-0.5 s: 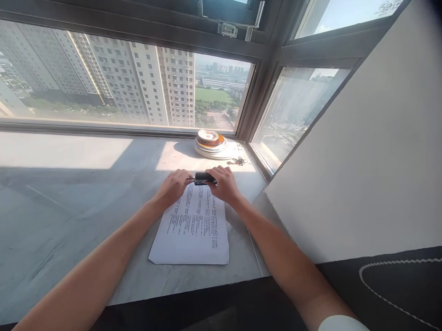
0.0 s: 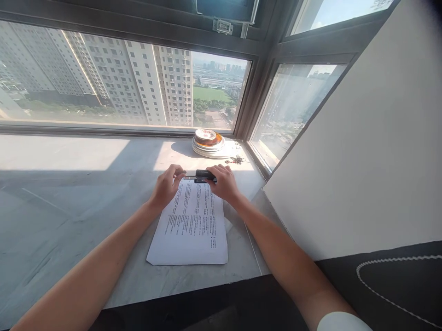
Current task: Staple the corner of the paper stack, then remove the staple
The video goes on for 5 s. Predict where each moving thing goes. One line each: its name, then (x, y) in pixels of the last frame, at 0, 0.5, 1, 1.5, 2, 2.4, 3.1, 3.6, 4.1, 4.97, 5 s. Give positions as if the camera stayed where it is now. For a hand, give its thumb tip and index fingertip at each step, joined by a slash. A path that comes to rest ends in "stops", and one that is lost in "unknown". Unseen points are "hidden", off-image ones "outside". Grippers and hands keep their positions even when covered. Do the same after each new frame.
black stapler with orange button: (206, 177) (207, 176) (205, 177) (204, 179) (206, 178) (204, 186) (186, 198) (214, 203) (150, 219) stops
stack of printed paper: (191, 222) (191, 222) (191, 222) (191, 222) (191, 222) (191, 222) (191, 222) (221, 224) (224, 224) (156, 240) (157, 240)
left hand: (183, 173)/(184, 172) (172, 167)/(179, 165) (185, 175)/(188, 173) (190, 180)/(192, 180) (189, 181)/(194, 180) (194, 197)/(194, 182) (146, 161)/(158, 169) (152, 159)/(155, 171) (154, 160)/(153, 172) (79, 164)/(87, 182) (81, 164)/(89, 182)
right hand: (207, 178)/(205, 174) (207, 179)/(206, 174) (206, 180)/(205, 175) (204, 181)/(203, 176) (206, 180)/(205, 175) (202, 189)/(202, 183) (182, 206)/(181, 196) (210, 210)/(210, 201) (216, 186)/(220, 174) (151, 195)/(153, 178) (153, 195)/(156, 178)

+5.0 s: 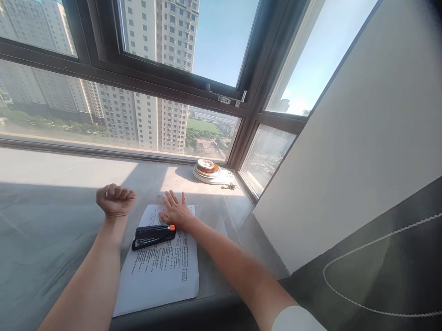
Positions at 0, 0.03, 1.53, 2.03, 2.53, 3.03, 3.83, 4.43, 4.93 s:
black stapler with orange button: (154, 236) (154, 236) (178, 237) (224, 190) (220, 201) stops
stack of printed paper: (160, 257) (161, 257) (197, 254) (193, 246) (195, 232) (197, 244) (198, 248) (195, 262) (197, 258)
left hand: (111, 182)/(110, 198) (114, 182)/(112, 197) (190, 209)/(191, 205) (187, 203)/(185, 203) (185, 196)/(185, 198) (185, 203)/(189, 202) (186, 205)/(190, 206) (192, 214)/(197, 216) (201, 221)/(205, 214)
right hand: (158, 214)/(161, 198) (160, 214)/(163, 198) (175, 238)/(177, 232) (221, 189)/(221, 185) (214, 197)/(214, 200) (212, 192)/(217, 206) (213, 193)/(216, 206) (214, 195)/(218, 206) (210, 192)/(220, 205)

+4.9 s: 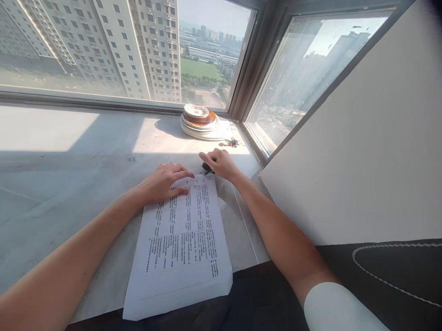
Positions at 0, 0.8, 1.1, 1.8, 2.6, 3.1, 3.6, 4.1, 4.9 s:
stack of printed paper: (181, 237) (168, 244) stops
right hand: (198, 152)/(214, 169) (197, 156)/(202, 166) (197, 160)/(202, 172) (196, 166)/(201, 174) (197, 168)/(200, 176) stops

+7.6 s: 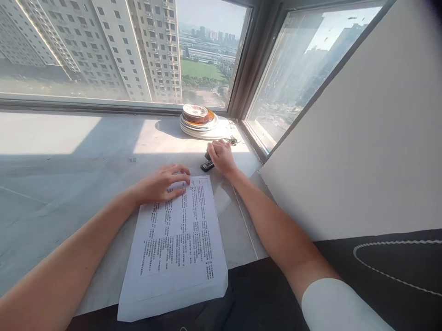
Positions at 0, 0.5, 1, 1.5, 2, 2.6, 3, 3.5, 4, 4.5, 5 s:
black stapler with orange button: (209, 162) (210, 160) (208, 161) (206, 159) (204, 156) (207, 153) (210, 154) (133, 210) (133, 219) stops
stack of printed paper: (176, 239) (175, 240) (174, 233) (175, 216) (175, 216) (175, 216) (175, 216) (175, 216) (175, 216) (170, 222) (163, 221)
left hand: (185, 191)/(191, 187) (191, 194)/(200, 182) (186, 186)/(194, 176) (128, 158)/(135, 150) (134, 163)/(144, 157) (138, 157)/(142, 155) (130, 157)/(137, 155) (141, 156)/(143, 158) (119, 149)/(132, 152) (114, 149)/(127, 154) (117, 151)/(129, 154)
right hand: (208, 143)/(214, 157) (210, 142)/(216, 158) (205, 147)/(210, 161) (211, 146)/(212, 158) (211, 151)/(212, 148) (213, 157)/(212, 140) (217, 160)/(214, 142) (168, 203)/(159, 184) (164, 169)/(157, 166) (145, 173)/(142, 166) (142, 171)/(140, 161)

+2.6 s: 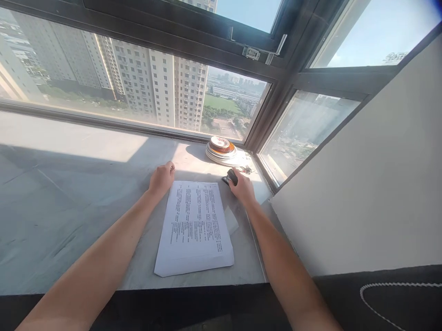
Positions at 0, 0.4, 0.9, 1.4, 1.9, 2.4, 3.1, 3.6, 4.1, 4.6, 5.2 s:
black stapler with orange button: (231, 177) (233, 179) (189, 209) (190, 214) (190, 214) (190, 214) (190, 214) (200, 203) (205, 201) (202, 207) (201, 210)
stack of printed paper: (194, 225) (194, 225) (194, 225) (194, 225) (185, 233) (181, 230) (194, 225) (199, 227) (203, 227) (197, 226) (198, 229)
left hand: (172, 171)/(175, 170) (167, 171)/(171, 169) (175, 171)/(176, 172) (161, 163)/(169, 167) (158, 163)/(165, 168) (160, 164)/(166, 168) (173, 174)/(177, 174) (185, 176)/(191, 177) (194, 189)/(198, 189) (201, 189)/(203, 188) (180, 162)/(186, 171)
right hand: (231, 181)/(232, 167) (235, 184)/(234, 169) (194, 213)/(190, 196) (193, 184)/(188, 181) (175, 185)/(173, 179) (174, 183)/(172, 175) (197, 175)/(194, 170) (199, 207)/(197, 196) (204, 205)/(201, 197) (203, 215)/(197, 208) (206, 213)/(198, 205)

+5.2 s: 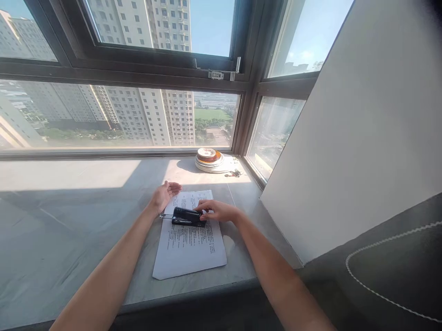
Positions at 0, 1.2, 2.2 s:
black stapler with orange button: (189, 217) (201, 196) (196, 217)
left hand: (171, 178)/(178, 185) (172, 182)/(175, 183) (195, 196)/(196, 187)
right hand: (197, 220)/(190, 214) (201, 202)/(199, 196) (196, 196)/(195, 192)

